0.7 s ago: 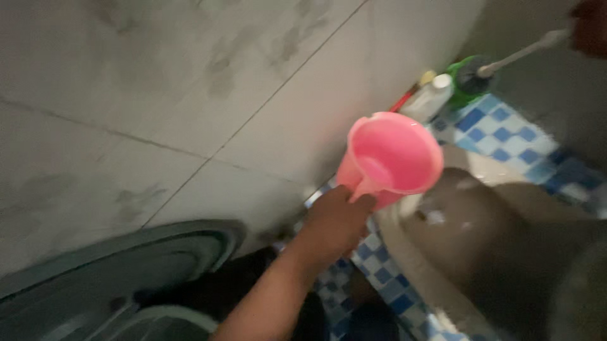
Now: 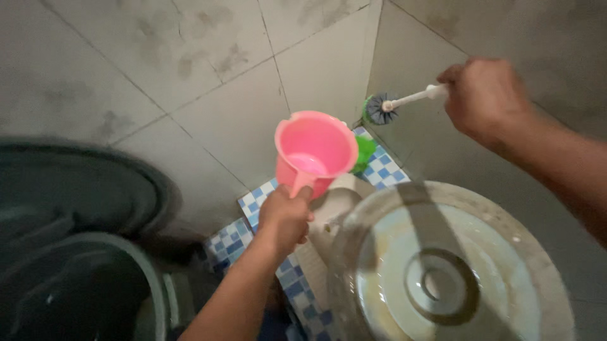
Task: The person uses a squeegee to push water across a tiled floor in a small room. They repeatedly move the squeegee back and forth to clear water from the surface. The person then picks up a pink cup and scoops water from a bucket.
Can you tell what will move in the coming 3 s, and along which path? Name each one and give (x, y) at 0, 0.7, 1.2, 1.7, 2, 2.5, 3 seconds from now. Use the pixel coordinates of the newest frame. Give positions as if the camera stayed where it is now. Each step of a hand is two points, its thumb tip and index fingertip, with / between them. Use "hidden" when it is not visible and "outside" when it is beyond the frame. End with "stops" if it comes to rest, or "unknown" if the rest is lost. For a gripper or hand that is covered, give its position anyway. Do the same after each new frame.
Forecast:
pink plastic water scoop: (314, 154) (182, 233) (119, 295) (169, 307) (168, 296) (164, 247) (164, 283)
toilet brush with white handle: (403, 101) (303, 207) (277, 247) (278, 261) (282, 259) (307, 268) (366, 340)
left hand: (309, 191)/(304, 202) (200, 270)/(200, 279) (136, 320)/(130, 333) (180, 323)/(180, 334) (183, 305)/(181, 317) (160, 270)/(165, 277) outside
right hand: (459, 97)/(443, 91) (341, 186)/(336, 174) (311, 243)/(307, 223) (306, 255)/(305, 242) (308, 255)/(307, 241) (339, 269)/(348, 256) outside

